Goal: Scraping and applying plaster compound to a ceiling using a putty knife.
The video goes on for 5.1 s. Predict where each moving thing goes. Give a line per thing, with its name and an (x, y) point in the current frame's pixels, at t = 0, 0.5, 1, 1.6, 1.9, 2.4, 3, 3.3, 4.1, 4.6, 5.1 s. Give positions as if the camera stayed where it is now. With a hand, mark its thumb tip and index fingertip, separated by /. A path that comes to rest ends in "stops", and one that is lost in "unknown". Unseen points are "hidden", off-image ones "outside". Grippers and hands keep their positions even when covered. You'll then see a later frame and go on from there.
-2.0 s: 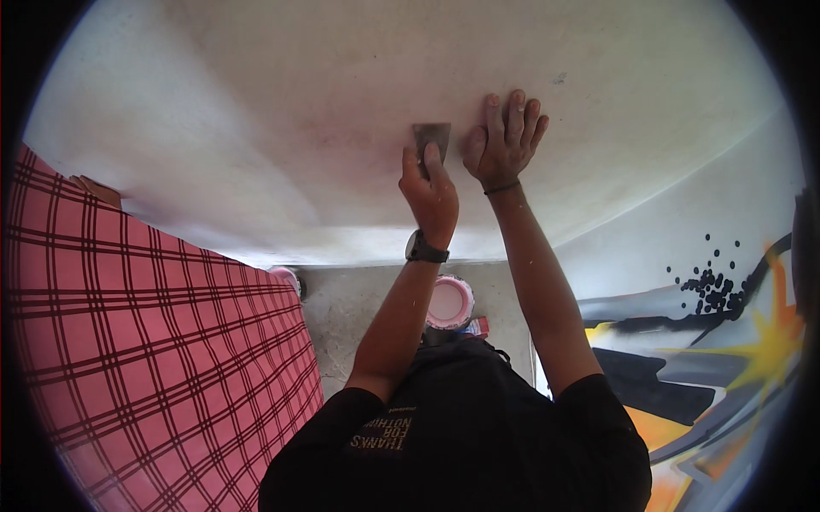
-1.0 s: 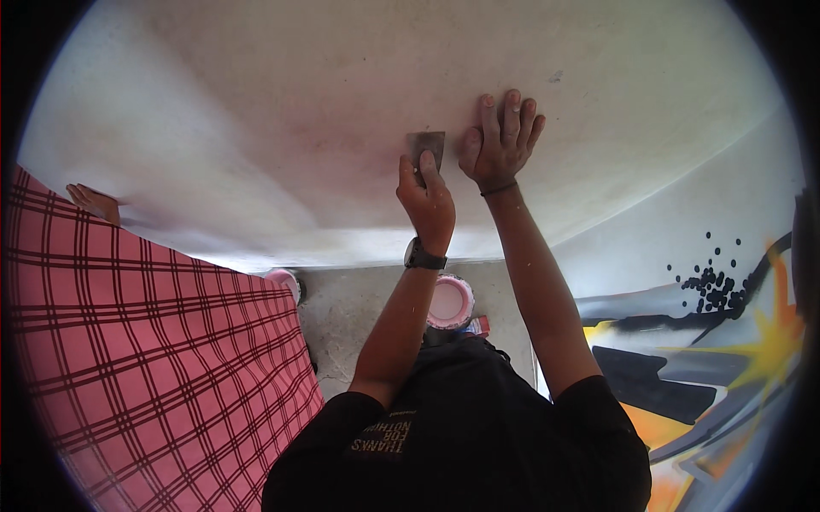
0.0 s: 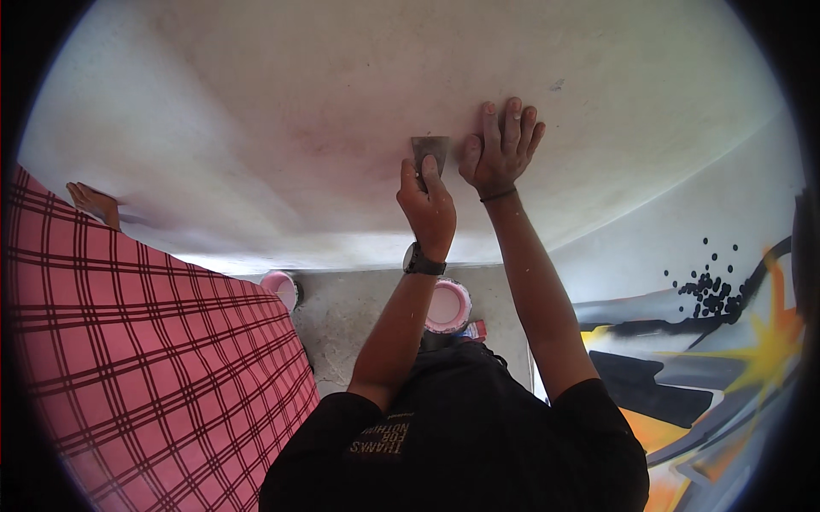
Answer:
metal putty knife: (429, 156) (431, 150) (433, 163) (447, 161) (447, 159) (440, 152) (439, 156) (437, 152) (439, 156) (440, 152) (431, 158)
left hand: (427, 158)/(431, 174) (428, 153)/(433, 169) (431, 162)/(436, 176) (444, 161)/(448, 175) (444, 159)/(449, 174) (440, 156)/(445, 168) (436, 158)/(442, 172) (435, 156)/(440, 171) (438, 156)/(442, 171) (437, 155)/(443, 168) (429, 158)/(435, 170)
right hand: (474, 138)/(487, 101) (476, 136)/(488, 100) (479, 138)/(493, 101) (489, 141)/(504, 105) (490, 141)/(505, 105) (484, 139)/(498, 104) (480, 139)/(496, 104) unknown

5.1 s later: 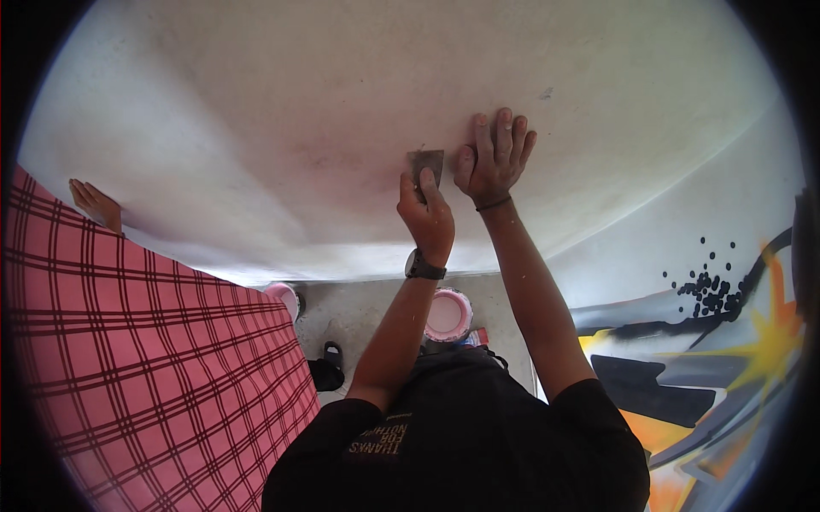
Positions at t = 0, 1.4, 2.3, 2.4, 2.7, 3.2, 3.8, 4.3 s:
metal putty knife: (427, 169) (403, 161) (405, 164) (406, 163) (414, 167) (426, 167) stops
left hand: (424, 169)/(431, 181) (401, 163)/(408, 176) (402, 163)/(409, 176) (403, 163)/(410, 176) (411, 167)/(416, 181) (424, 167)/(429, 180) stops

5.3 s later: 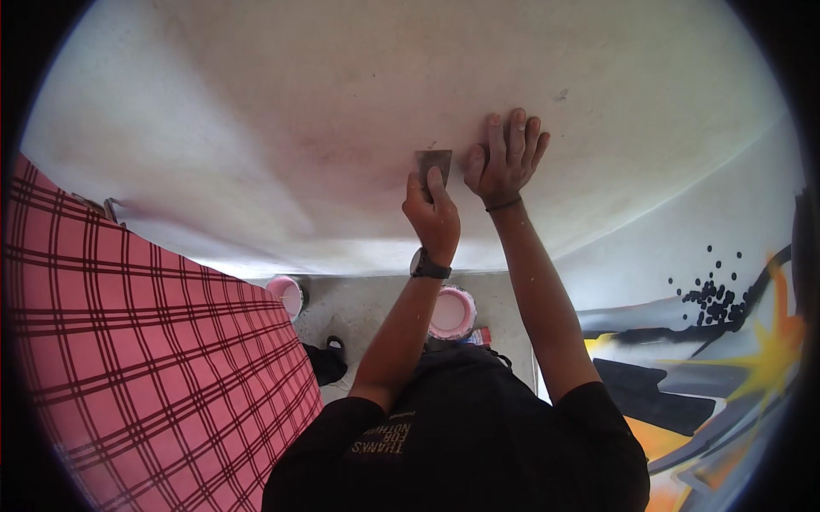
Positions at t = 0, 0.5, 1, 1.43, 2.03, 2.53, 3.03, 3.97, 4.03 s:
metal putty knife: (434, 169) (431, 150) (426, 161) (427, 166) (430, 160) (433, 157) (425, 161) (438, 159) (438, 167)

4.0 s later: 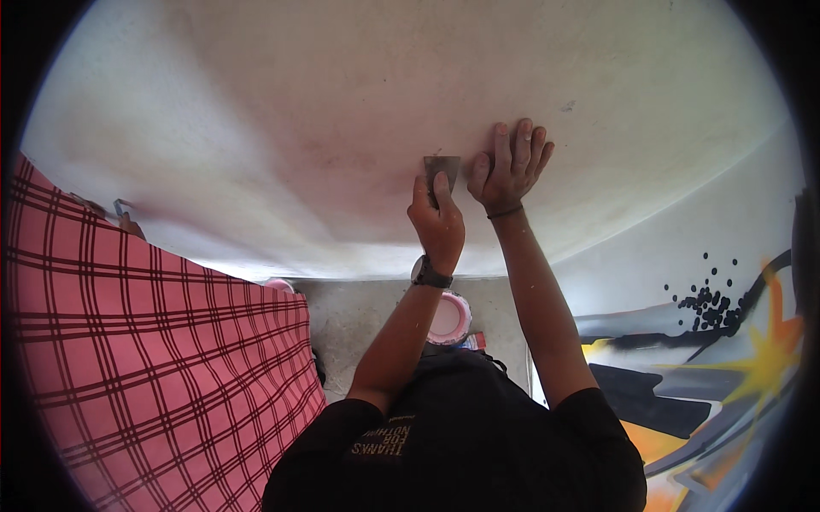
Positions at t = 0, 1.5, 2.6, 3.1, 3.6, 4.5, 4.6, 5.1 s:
metal putty knife: (441, 174) (437, 162) (429, 152) (452, 158) (453, 170) (469, 176) (472, 175) (478, 170)
left hand: (438, 170)/(445, 183) (434, 165)/(440, 179) (431, 160)/(438, 176) (452, 162)/(458, 173) (450, 168)/(455, 176) (468, 175)/(472, 185) (471, 173)/(474, 182) (476, 170)/(480, 183)
right hand: (484, 155)/(499, 122) (481, 150)/(494, 116) (491, 154)/(508, 121) (501, 158)/(514, 125) (498, 156)/(510, 122) unknown

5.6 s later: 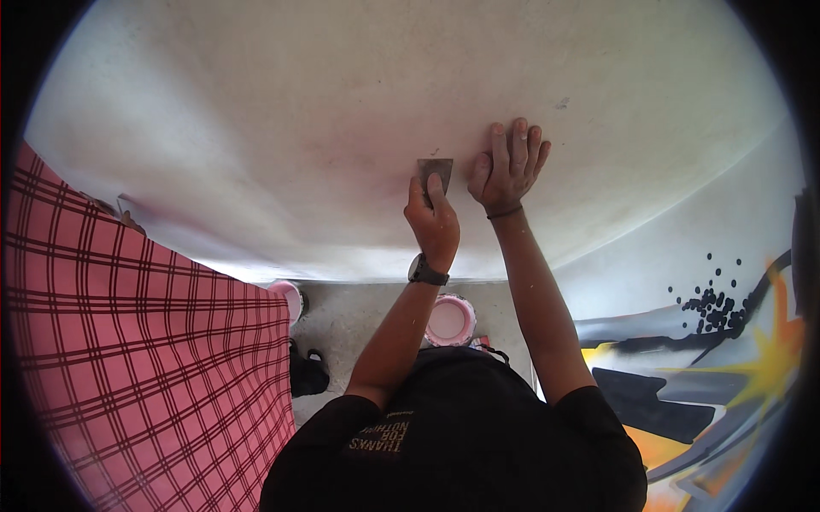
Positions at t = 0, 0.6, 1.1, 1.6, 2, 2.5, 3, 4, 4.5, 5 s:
metal putty knife: (434, 177) (428, 165) (419, 162) (421, 149) (426, 112) (415, 141) (379, 128) (342, 114) (334, 106) (334, 124)
left hand: (433, 174)/(439, 184) (425, 160)/(433, 166) (417, 162)/(427, 171) (417, 148)/(427, 160) (423, 116)/(434, 127) (411, 142)/(416, 141) (376, 128)/(388, 137) (335, 117)/(351, 123) (327, 112)/(347, 112) (328, 124)/(349, 138)

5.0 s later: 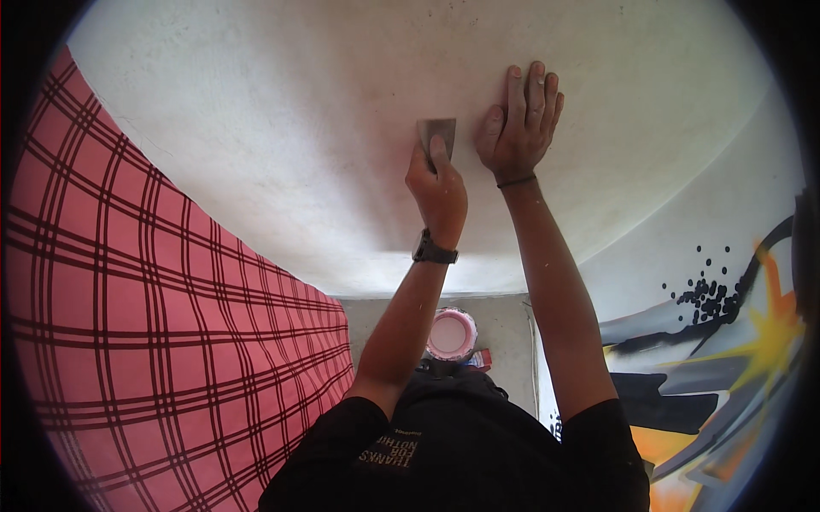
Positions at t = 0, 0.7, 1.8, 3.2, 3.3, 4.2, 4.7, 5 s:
metal putty knife: (437, 138) (436, 126) (497, 124) (480, 141) (480, 148) (538, 175) (545, 166) (537, 154)
left hand: (436, 137)/(446, 152) (434, 123)/(446, 136) (495, 122)/(504, 133) (481, 143)/(487, 158) (481, 147)/(487, 161) (537, 183)/(535, 185) (510, 131)/(522, 104) (502, 126)/(514, 96)

